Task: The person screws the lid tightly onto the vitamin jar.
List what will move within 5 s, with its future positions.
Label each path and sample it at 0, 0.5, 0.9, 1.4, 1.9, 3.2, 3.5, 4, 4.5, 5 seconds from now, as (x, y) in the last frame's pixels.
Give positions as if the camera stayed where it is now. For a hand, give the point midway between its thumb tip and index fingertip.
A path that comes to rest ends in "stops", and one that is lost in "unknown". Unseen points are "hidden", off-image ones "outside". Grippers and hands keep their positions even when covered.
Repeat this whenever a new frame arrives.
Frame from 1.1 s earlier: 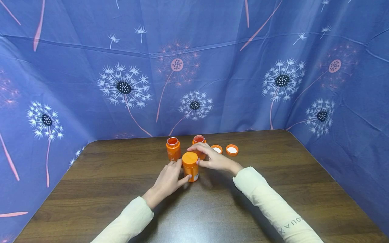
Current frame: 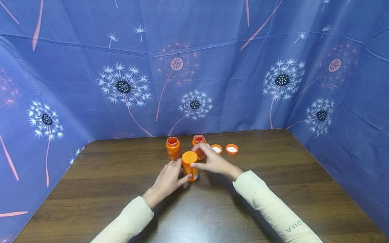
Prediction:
orange vitamin jar: (191, 171) (191, 171) (191, 171) (191, 171) (191, 171) (191, 171) (191, 171) (190, 171) (185, 169) (175, 168)
orange screw lid: (190, 158) (190, 158) (190, 158) (189, 158) (190, 158) (189, 158) (189, 158) (188, 158) (183, 157) (173, 156)
left hand: (190, 172) (191, 171) (190, 171) (190, 171) (190, 171) (190, 171) (190, 171) (190, 171) (184, 171) (175, 170)
right hand: (195, 160) (195, 159) (194, 158) (194, 159) (195, 160) (194, 160) (194, 160) (194, 159) (203, 152) (212, 146)

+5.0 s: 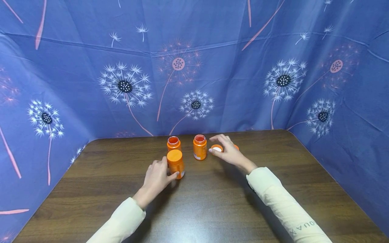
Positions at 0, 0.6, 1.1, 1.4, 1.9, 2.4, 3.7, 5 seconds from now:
orange vitamin jar: (176, 168) (162, 166) (155, 163) (153, 162) (151, 161) (151, 161) (148, 160) (148, 160)
orange screw lid: (174, 156) (159, 154) (152, 152) (149, 151) (147, 151) stops
left hand: (176, 170) (160, 168) (153, 166) (151, 165) (149, 165) (149, 156) (171, 146) (176, 147)
right hand: (213, 146) (219, 147) (221, 150) (221, 151) (220, 151) (220, 152) (219, 151) (217, 149)

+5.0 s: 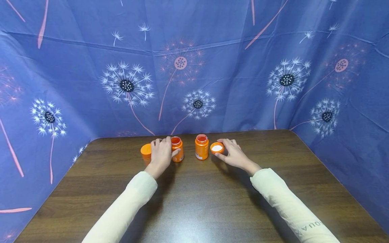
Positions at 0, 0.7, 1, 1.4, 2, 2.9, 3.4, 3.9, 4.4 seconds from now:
orange vitamin jar: (177, 149) (180, 154) (182, 157) (183, 160) (186, 163) (192, 166) stops
orange screw lid: (217, 148) (214, 150) (212, 151) (211, 152) (208, 154) (206, 154) stops
left hand: (177, 146) (181, 152) (183, 155) (184, 158) (188, 162) (194, 164) (195, 165) (193, 168) (194, 169)
right hand: (219, 149) (217, 151) (215, 152) (214, 154) (212, 155) (210, 156) (208, 157) stops

